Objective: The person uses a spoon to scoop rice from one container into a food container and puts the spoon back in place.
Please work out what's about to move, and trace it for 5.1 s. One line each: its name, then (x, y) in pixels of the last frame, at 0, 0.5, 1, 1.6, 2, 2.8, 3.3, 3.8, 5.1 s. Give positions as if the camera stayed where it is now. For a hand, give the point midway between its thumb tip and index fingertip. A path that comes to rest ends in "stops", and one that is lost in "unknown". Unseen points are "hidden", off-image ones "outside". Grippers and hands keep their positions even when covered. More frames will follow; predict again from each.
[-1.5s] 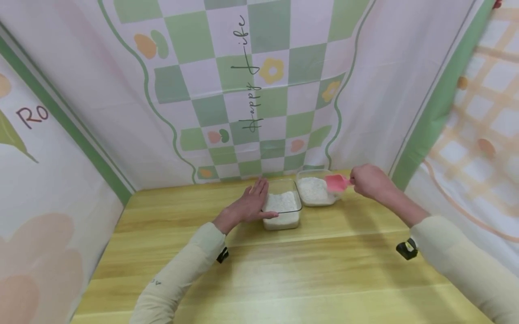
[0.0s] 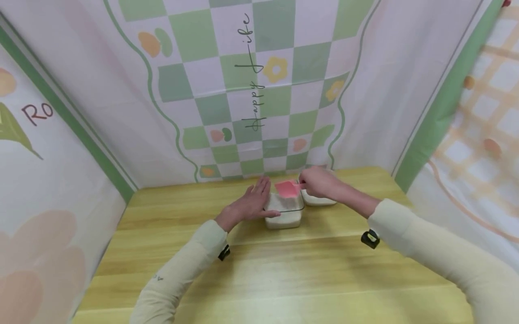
pink plastic scoop: (289, 189) (280, 194) (280, 200) (283, 202) (283, 201) (287, 197) (291, 194) (297, 190) (327, 182)
right hand: (316, 189) (301, 191) (297, 196) (304, 199) (309, 198) (320, 196) (321, 197) (327, 194) (356, 187)

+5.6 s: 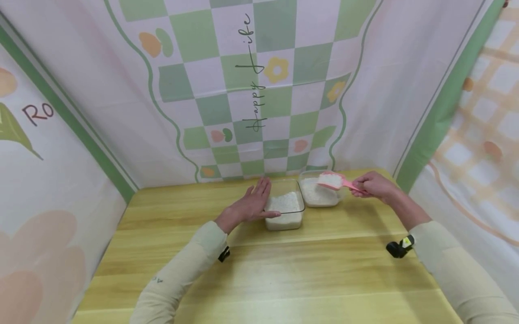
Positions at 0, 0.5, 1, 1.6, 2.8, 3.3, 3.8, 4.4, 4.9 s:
pink plastic scoop: (334, 182) (335, 182) (335, 180) (340, 180) (343, 182) (344, 184) (344, 185) (340, 181) (321, 177)
right hand: (364, 186) (363, 186) (363, 184) (367, 183) (370, 185) (371, 186) (371, 188) (367, 182) (348, 181)

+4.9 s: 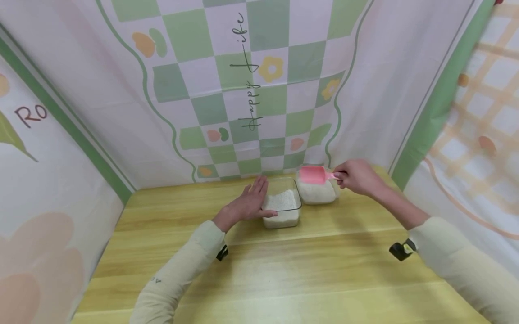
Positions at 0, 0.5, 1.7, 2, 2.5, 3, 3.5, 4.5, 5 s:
pink plastic scoop: (317, 175) (290, 184) (280, 201) (279, 202) (280, 201) (281, 200) (282, 200) (288, 192) (293, 188)
right hand: (343, 178) (320, 184) (299, 199) (298, 200) (300, 199) (304, 198) (309, 199) (317, 194) (324, 190)

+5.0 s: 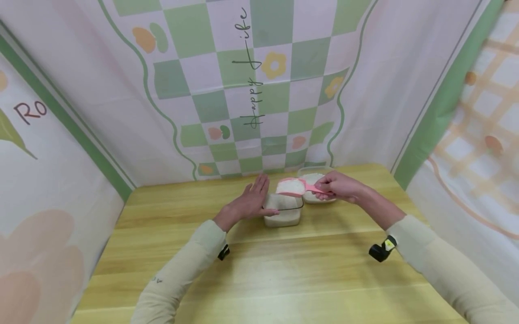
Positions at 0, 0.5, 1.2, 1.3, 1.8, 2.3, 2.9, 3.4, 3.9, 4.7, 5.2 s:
pink plastic scoop: (295, 187) (306, 182) (320, 180) (323, 180) (327, 181) (326, 182) (327, 183) (330, 184) (334, 185) (341, 183) (345, 181)
right hand: (326, 190) (337, 186) (352, 184) (353, 184) (356, 183) (355, 182) (355, 184) (359, 185) (362, 186) (369, 183) (373, 180)

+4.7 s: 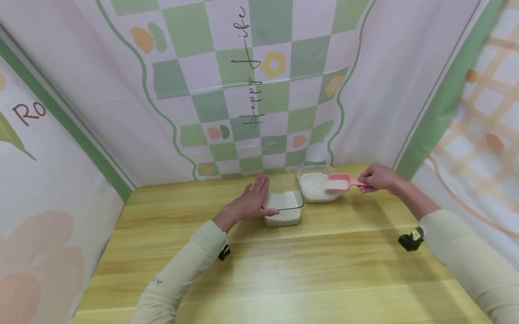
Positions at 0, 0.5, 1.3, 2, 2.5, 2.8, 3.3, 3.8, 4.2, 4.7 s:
pink plastic scoop: (341, 183) (345, 180) (347, 174) (341, 170) (335, 166) (316, 169) (294, 182) (281, 186) (277, 193) (280, 201)
right hand: (369, 182) (374, 180) (374, 175) (366, 172) (360, 170) (345, 174) (323, 182) (306, 185) (297, 191) (301, 198)

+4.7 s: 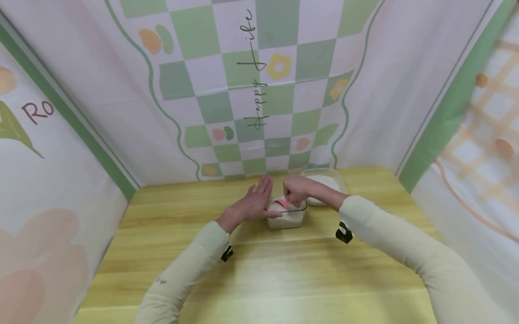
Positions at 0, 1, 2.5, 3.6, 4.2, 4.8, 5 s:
pink plastic scoop: (283, 203) (285, 199) (305, 185) (332, 181) (332, 179) (337, 176) (339, 176)
right hand: (305, 200) (311, 198) (336, 187) (362, 184) (360, 181) (363, 179) (365, 179)

